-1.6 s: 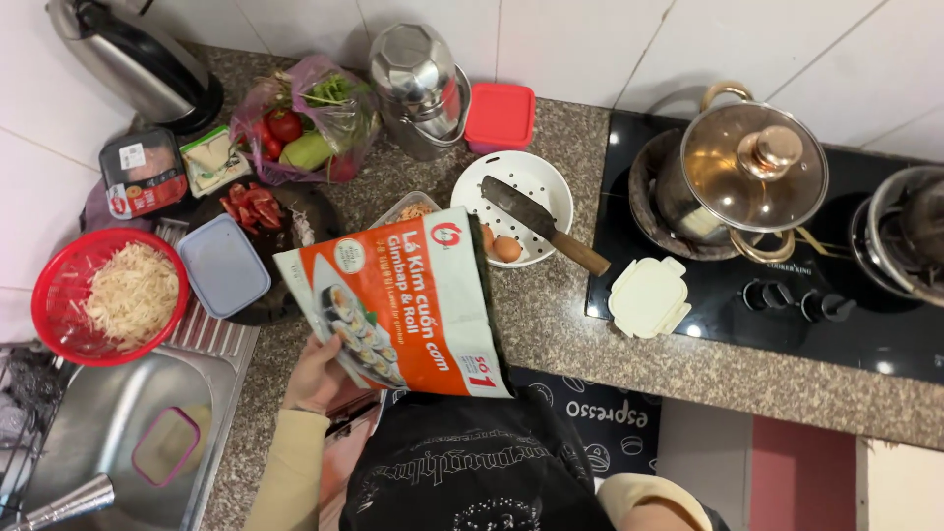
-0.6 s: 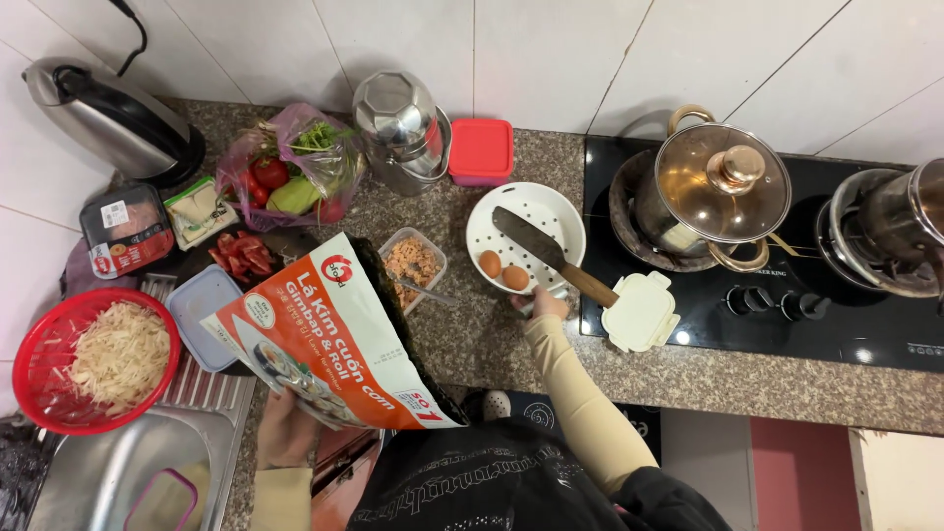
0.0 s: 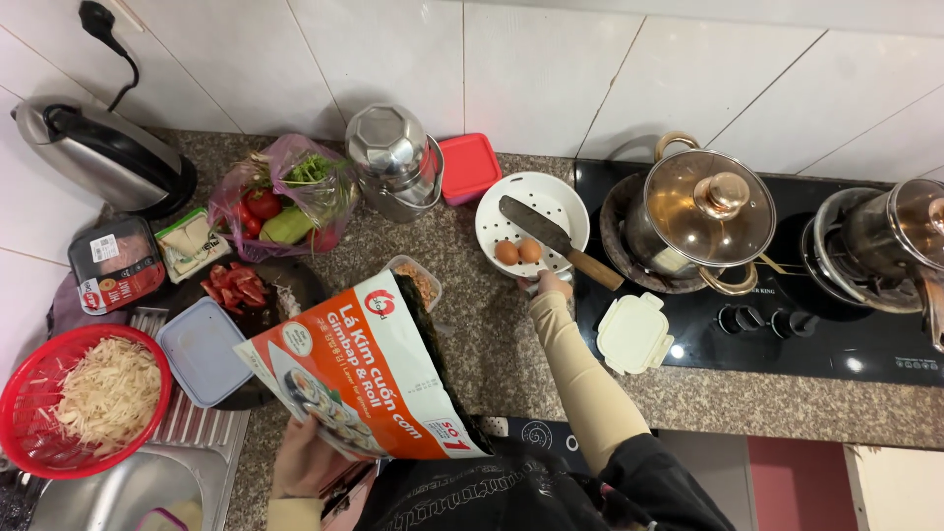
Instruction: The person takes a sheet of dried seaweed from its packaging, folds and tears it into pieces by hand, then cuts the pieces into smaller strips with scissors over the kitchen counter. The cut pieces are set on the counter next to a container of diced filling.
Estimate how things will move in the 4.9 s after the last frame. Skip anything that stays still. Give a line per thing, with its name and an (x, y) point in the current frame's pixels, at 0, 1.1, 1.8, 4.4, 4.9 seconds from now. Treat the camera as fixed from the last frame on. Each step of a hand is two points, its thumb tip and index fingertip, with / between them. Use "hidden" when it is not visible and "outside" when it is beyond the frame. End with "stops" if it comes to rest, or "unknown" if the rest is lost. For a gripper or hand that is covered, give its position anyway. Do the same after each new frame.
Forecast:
orange and white seaweed package: (357, 372) (481, 379) (452, 435) (476, 417) (382, 456)
small pale blue vape device: (543, 279) (602, 394) (615, 527) hidden hidden
left hand: (313, 418)/(324, 392) (428, 407)/(434, 391) (400, 413)/(402, 401) (457, 383)/(470, 368) (427, 376)/(438, 387)
right hand: (542, 271)/(547, 271) (572, 398)/(575, 388) (567, 485)/(579, 468) unknown

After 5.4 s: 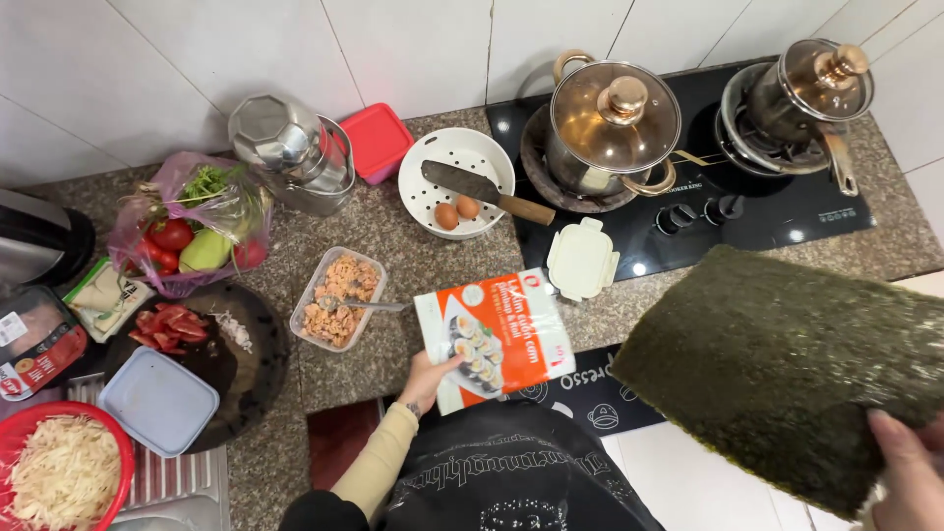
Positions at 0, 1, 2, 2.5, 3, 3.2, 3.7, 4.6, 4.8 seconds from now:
orange and white seaweed package: (494, 339) (446, 309) (450, 267) stops
dried seaweed sheet: (782, 376) (536, 334) (470, 321) stops
small pale blue vape device: hidden (602, 307) (595, 346) hidden hidden hidden hidden hidden hidden
left hand: (461, 356)/(461, 342) (436, 340)/(428, 327) (428, 343)/(409, 323) (418, 353)/(418, 341) (422, 346)/(422, 338) (419, 346)/(417, 339) (425, 341)/(424, 335) (421, 341)/(415, 334) (430, 339)/(413, 329)
right hand: (873, 424)/(898, 406) (567, 323)/(573, 294) (572, 352)/(578, 349) (610, 453)/(608, 443) (598, 473)/(585, 466) (600, 460)/(585, 452) (589, 451)/(584, 445) (603, 410)/(605, 407) (540, 339)/(542, 329)

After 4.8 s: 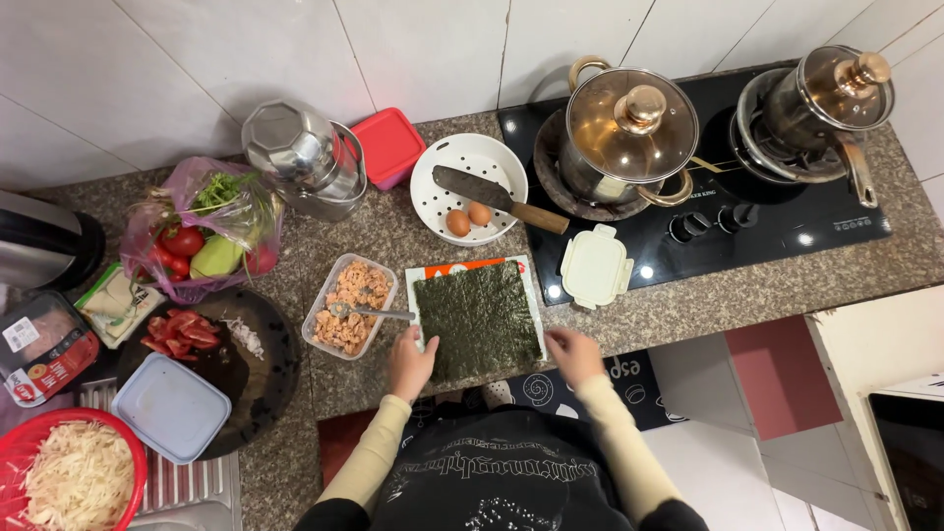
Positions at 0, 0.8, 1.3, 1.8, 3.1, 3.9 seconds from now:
dried seaweed sheet: (476, 320) (472, 315) (469, 314) (472, 317) (475, 282) (438, 299)
left hand: (435, 339)/(418, 329) (438, 339)/(421, 322) (450, 339)/(436, 323) (454, 344)/(436, 308) (410, 305)/(414, 303) (408, 294)/(412, 259)
right hand: (547, 339)/(549, 329) (525, 313)/(532, 305) (512, 323)/(518, 293) (526, 334)/(522, 299) (550, 295)/(553, 303) (524, 327)/(506, 315)

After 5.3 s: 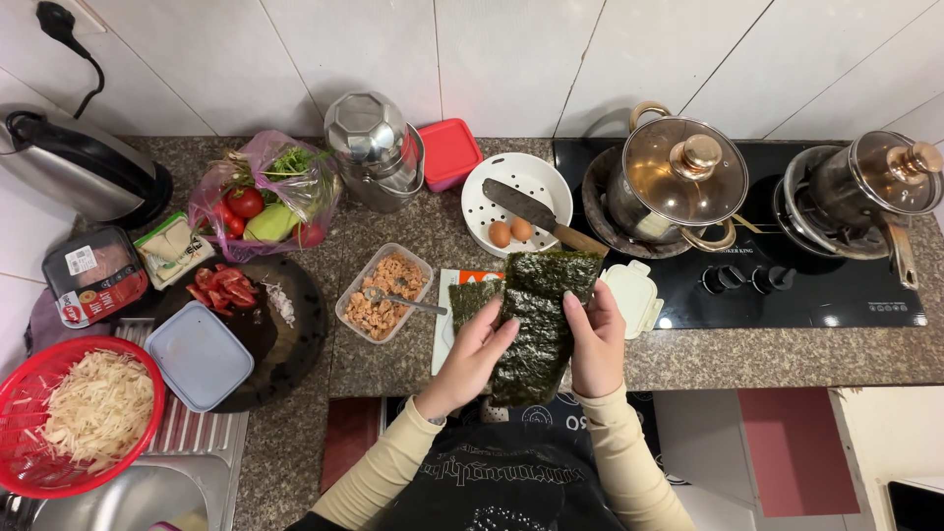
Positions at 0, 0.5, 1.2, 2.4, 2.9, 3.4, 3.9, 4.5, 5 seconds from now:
dried seaweed sheet: (540, 324) (539, 322) (530, 328) (507, 327) (495, 340) (491, 330) (502, 318) stops
left hand: (515, 324)/(526, 296) (519, 325)/(522, 293) (508, 326)/(514, 296) (516, 305)/(502, 255) (508, 300)/(507, 299) (485, 273)/(480, 271) (481, 287)/(476, 279) (491, 289)/(483, 270) (468, 288)/(466, 278)
right hand: (569, 298)/(571, 277) (565, 298)/(567, 276) (589, 282)/(581, 273) (525, 310)/(527, 303) (508, 315)/(510, 304) (532, 336)/(534, 323) (536, 329)/(537, 297) (515, 297)/(519, 295) (516, 308)/(516, 301)

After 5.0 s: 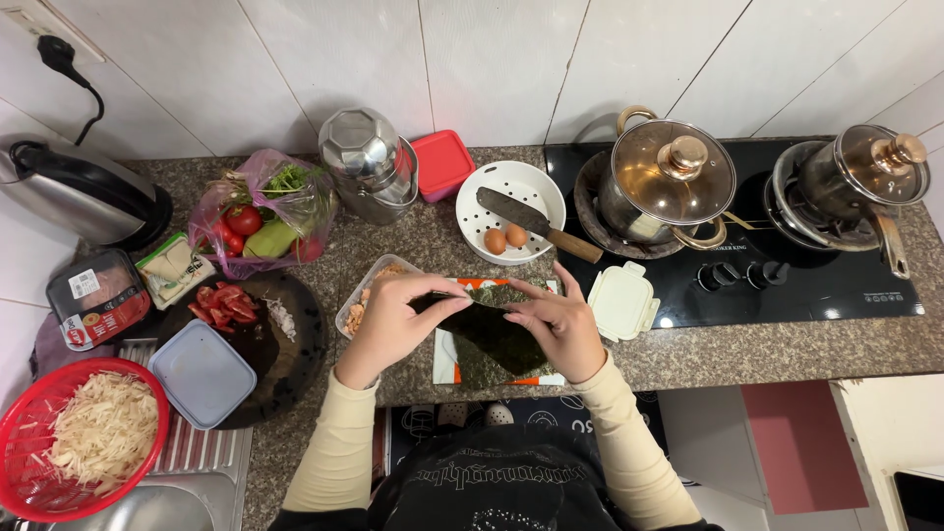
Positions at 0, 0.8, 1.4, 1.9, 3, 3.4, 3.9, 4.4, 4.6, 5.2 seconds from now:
dried seaweed sheet: (494, 330) (511, 346) (502, 354) (502, 358) (492, 334) (423, 295) (482, 343) (480, 317) hidden hidden
dried seaweed sheet: (481, 370) (481, 370) (481, 370) (481, 370) (481, 370) (509, 338) (576, 332) (553, 330) (511, 331) (504, 310)
left hand: (462, 303)/(459, 293) (481, 348)/(481, 328) (462, 333)/(460, 331) (475, 352)/(477, 326) (450, 346)/(434, 354) (402, 325)/(404, 332) (472, 366)/(458, 345) (454, 330)/(514, 331) (452, 328)/(471, 316) (440, 306)/(454, 294)
right hand: (511, 320)/(510, 313) (527, 340)/(528, 333) (560, 333)/(563, 332) (549, 328)/(546, 328) (565, 304)/(554, 311) (539, 357)/(565, 344) (615, 331)/(625, 326) (609, 346)/(610, 332) (594, 339)/(598, 319) (579, 318)/(579, 296)

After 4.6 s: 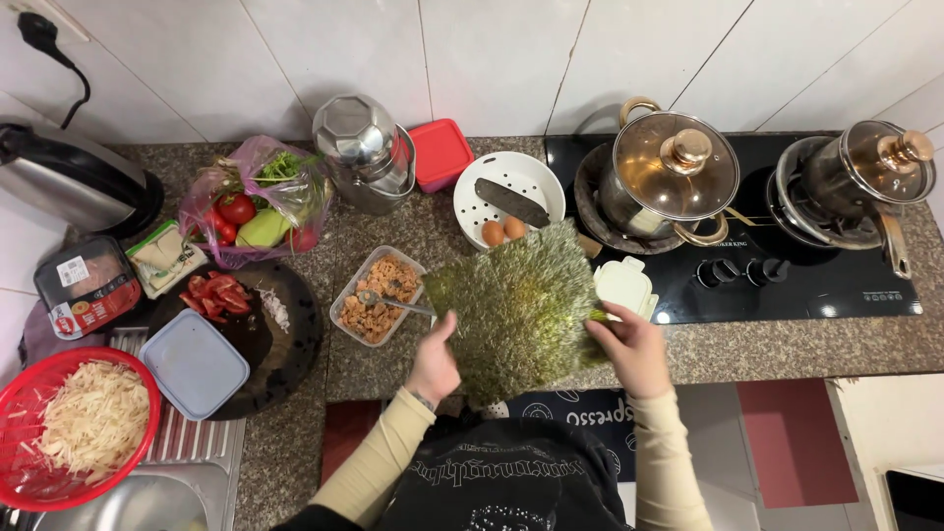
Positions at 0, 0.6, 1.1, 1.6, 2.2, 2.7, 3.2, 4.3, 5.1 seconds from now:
dried seaweed sheet: (513, 313) (507, 292) (468, 307) (463, 311) (474, 318) (502, 343) (502, 348) (489, 340) (472, 324)
left hand: (451, 314)/(470, 303) (440, 292)/(453, 281) (414, 289)/(462, 273) (445, 293)/(460, 274) (458, 299)/(472, 281) (491, 321)/(502, 299) (485, 320)/(500, 309) (468, 302)/(475, 305) (445, 292)/(455, 292)
right hand: (593, 325)/(598, 306) (579, 304)/(579, 283) (515, 353)/(491, 331) (516, 364)/(479, 350) (521, 347)/(523, 295) (541, 291)/(536, 279) (550, 290)/(542, 285) (524, 302)/(519, 310) (508, 332)/(516, 352)

